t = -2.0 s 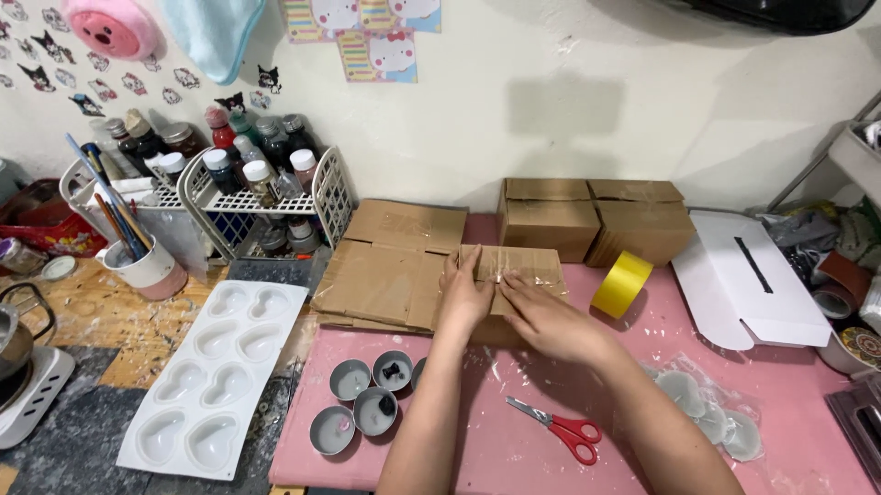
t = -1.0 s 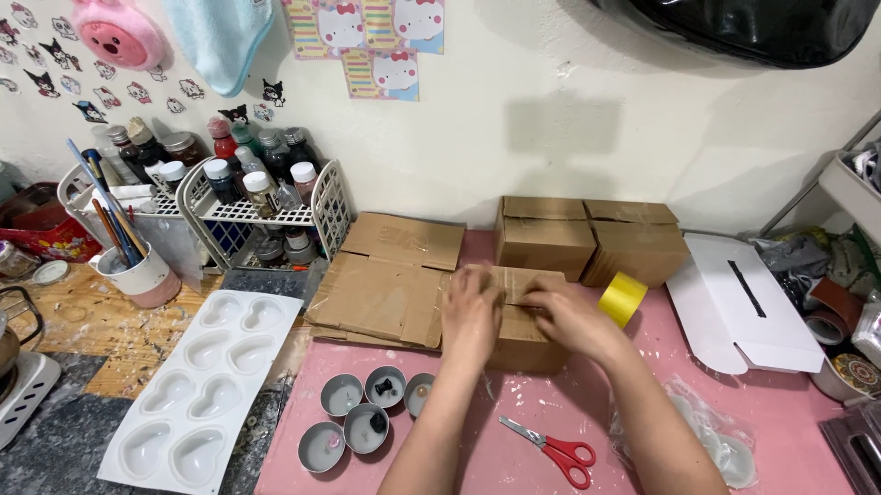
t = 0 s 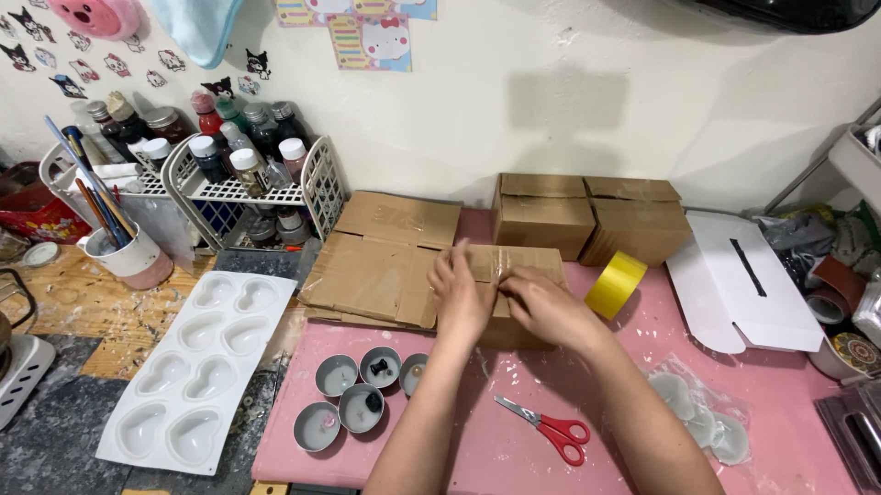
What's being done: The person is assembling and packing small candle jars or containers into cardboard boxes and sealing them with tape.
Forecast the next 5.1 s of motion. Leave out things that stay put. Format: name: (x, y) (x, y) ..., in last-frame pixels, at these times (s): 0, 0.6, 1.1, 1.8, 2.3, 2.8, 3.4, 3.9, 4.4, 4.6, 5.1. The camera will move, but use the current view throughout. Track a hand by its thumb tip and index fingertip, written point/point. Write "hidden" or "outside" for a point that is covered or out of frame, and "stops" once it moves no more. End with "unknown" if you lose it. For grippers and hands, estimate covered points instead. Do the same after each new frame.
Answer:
taped brown cardboard box: (509, 294) (511, 317) (513, 328) (515, 326) (513, 327) (515, 317) (545, 222) (538, 176) (548, 176) stops
left hand: (494, 284)/(463, 241) (483, 274)/(467, 268) (476, 277)/(477, 267) (479, 280)/(475, 267) (491, 281)/(488, 257) (479, 277)/(461, 264) (449, 250)/(447, 236) (485, 269)/(477, 253) (496, 289)/(484, 272) (493, 306)/(472, 283) (414, 270)/(390, 253)
right hand: (515, 305)/(503, 288) (538, 318)/(538, 277) (553, 349)/(552, 295) (535, 358)/(552, 296) (545, 336)/(539, 305) (523, 357)/(572, 299) (568, 268)/(599, 207) (545, 210)/(561, 144) (525, 210)/(544, 165) (507, 214)/(526, 163) (434, 302)/(432, 298)

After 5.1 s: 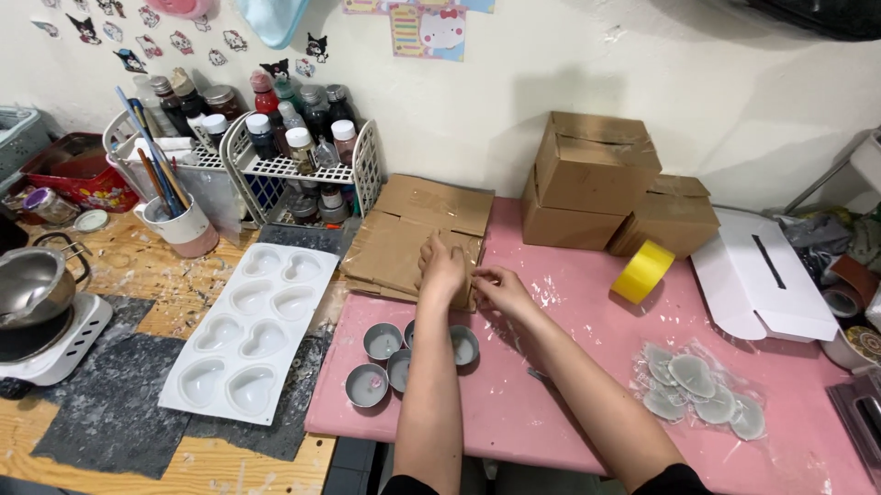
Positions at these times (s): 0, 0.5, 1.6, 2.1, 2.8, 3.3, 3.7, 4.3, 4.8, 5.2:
foldable brown cardboard box with loose flaps: (420, 237) (422, 232) (536, 156) (523, 168) (603, 184) (629, 223) (631, 251) (584, 280) (562, 271) (574, 266)
left hand: (459, 246)/(434, 230) (457, 231)/(418, 218) (473, 249)/(518, 200) (506, 283)/(486, 272) (492, 221)/(449, 195) (499, 222)/(490, 196) (530, 231)/(504, 191) (510, 228)/(501, 205) (498, 236)/(487, 228) (512, 250)/(516, 258)
right hand: (474, 278)/(471, 275) (476, 261)/(486, 252) (495, 303)/(522, 218) (553, 240)/(563, 208) (644, 274)/(634, 255) (696, 294)/(689, 265) (678, 298)/(719, 283) (677, 307)/(642, 287) (605, 328)/(604, 306) (664, 381)/(645, 281)

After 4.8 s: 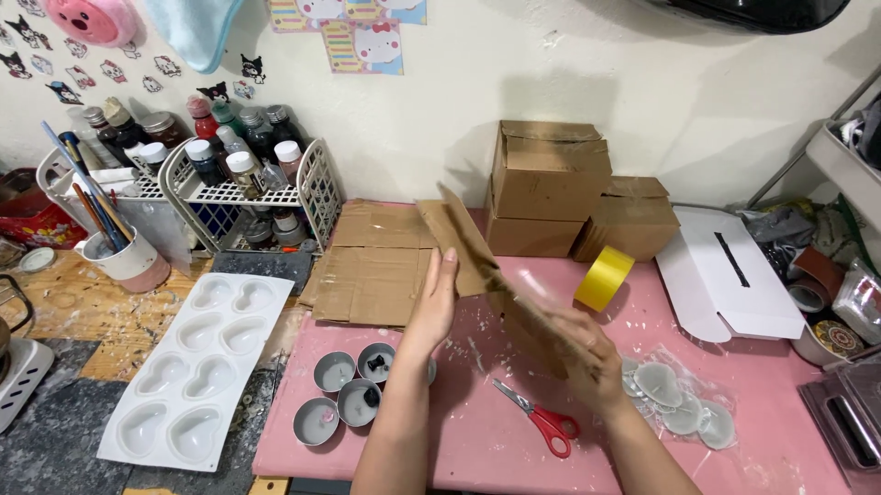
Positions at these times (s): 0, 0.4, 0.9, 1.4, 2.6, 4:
foldable brown cardboard box with loose flaps: (512, 289) (520, 284) (513, 279) (555, 286) (508, 317) (524, 274)
left hand: (447, 256)/(440, 247) (457, 272)/(463, 279) (426, 278)/(450, 259) (457, 310)/(457, 316) (566, 348)/(594, 329) (485, 302)/(477, 275)
right hand: (556, 345)/(553, 323) (615, 398)/(597, 292) (607, 341)/(596, 315) (625, 306)/(624, 304) (565, 351)/(567, 327) (582, 326)/(575, 309)

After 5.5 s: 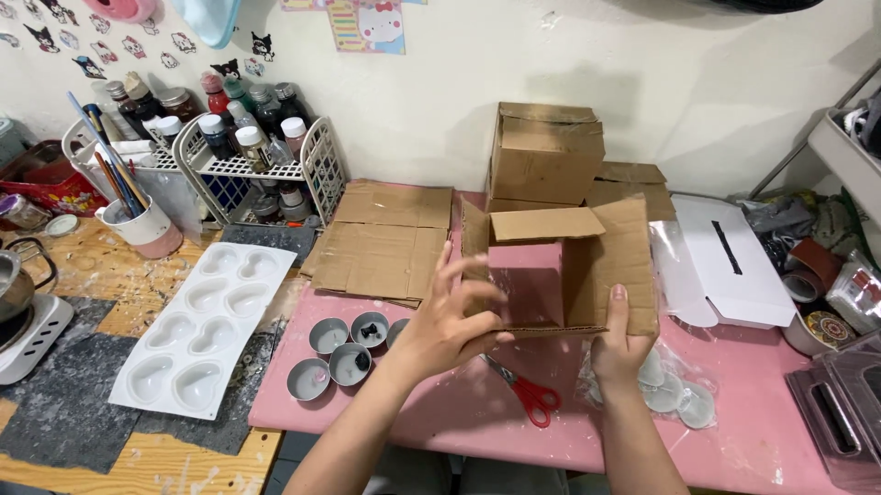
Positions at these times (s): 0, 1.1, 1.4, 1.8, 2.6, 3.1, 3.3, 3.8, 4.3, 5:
foldable brown cardboard box with loose flaps: (557, 268) (560, 256) (569, 268) (538, 270) (509, 284) stops
left hand: (510, 342)/(486, 330) (540, 266)/(527, 230) (547, 296)/(499, 290) (508, 283)/(495, 215) (518, 296)/(508, 254) (495, 277)/(441, 214) (526, 312)/(514, 263) (502, 296)/(493, 249) (509, 277)/(507, 269) (511, 282)/(511, 264)
right hand: (620, 290)/(619, 271) (587, 289)/(590, 264) (609, 283)/(619, 259) (593, 290)/(608, 250) (543, 291)/(564, 257) (552, 291)/(568, 260) (555, 285)/(565, 255) (518, 313)/(533, 261) (528, 299)/(527, 267) (532, 301)/(526, 273)

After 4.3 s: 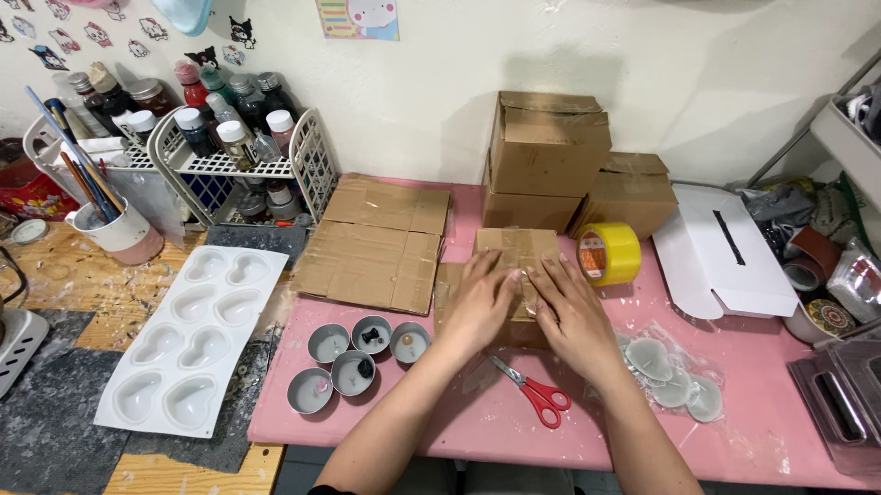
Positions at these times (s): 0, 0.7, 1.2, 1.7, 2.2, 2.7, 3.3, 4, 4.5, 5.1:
foldable brown cardboard box with loose flaps: (515, 285) (517, 288) (519, 287) (520, 289) (522, 291) (520, 288) (551, 291) (539, 269) (520, 271) (521, 284)
left hand: (516, 280)/(513, 270) (516, 283)/(516, 264) (507, 312)/(516, 302) (512, 284)/(513, 283) (507, 281)/(515, 273) (523, 281)/(472, 232) (544, 327)/(480, 239) (473, 268)/(486, 248) (486, 289)/(486, 266) (515, 313)/(517, 296)
right hand: (537, 302)/(534, 268) (541, 304)/(534, 274) (543, 305)/(535, 273) (543, 307)/(536, 277) (543, 308)/(535, 277) (540, 306)/(557, 268) (607, 345)/(610, 302) (582, 290)/(621, 272) (549, 320)/(545, 309) (525, 308)/(555, 248)

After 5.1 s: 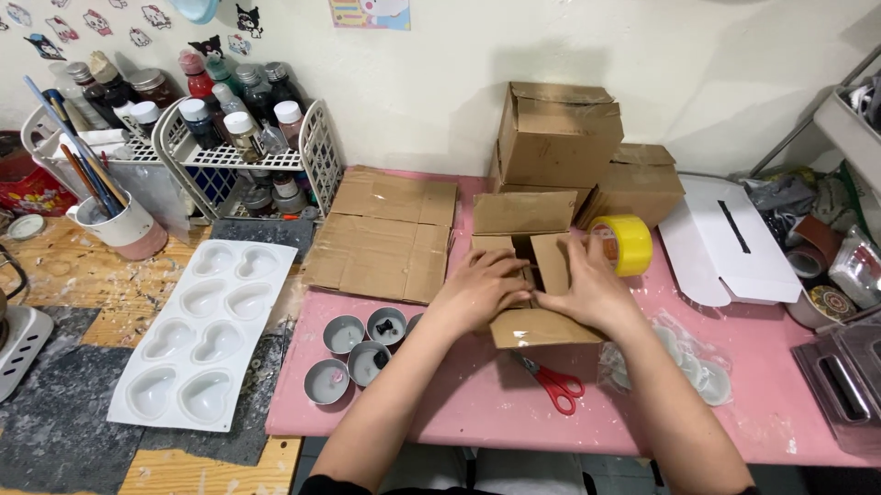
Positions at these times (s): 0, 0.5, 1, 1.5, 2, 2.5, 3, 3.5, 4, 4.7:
grey heart candle in clear wrapper: (663, 344) (663, 344) (663, 344) (663, 344) (679, 320) (548, 264) (534, 268) (530, 276) (530, 276) hidden
round candle tin with orange decoration: (414, 325) (414, 325) (414, 325) (414, 325) (414, 325) (414, 325) (414, 325) (413, 335) (506, 222) (510, 263)
left hand: (526, 302)/(527, 285) (499, 278)/(483, 247) (517, 329)/(491, 286) (509, 313)/(478, 284) (509, 315)/(478, 283) (510, 319)/(482, 283) (505, 304)/(486, 272) (517, 312)/(506, 272) stops
right hand: (536, 297)/(564, 238) (596, 275)/(650, 233) (579, 285)/(614, 259) (658, 328)/(691, 293) (695, 313)/(700, 310) (549, 243)/(542, 232) (540, 243)/(534, 237) (419, 359)/(420, 313) (493, 248)/(508, 210) (502, 283)/(508, 247)

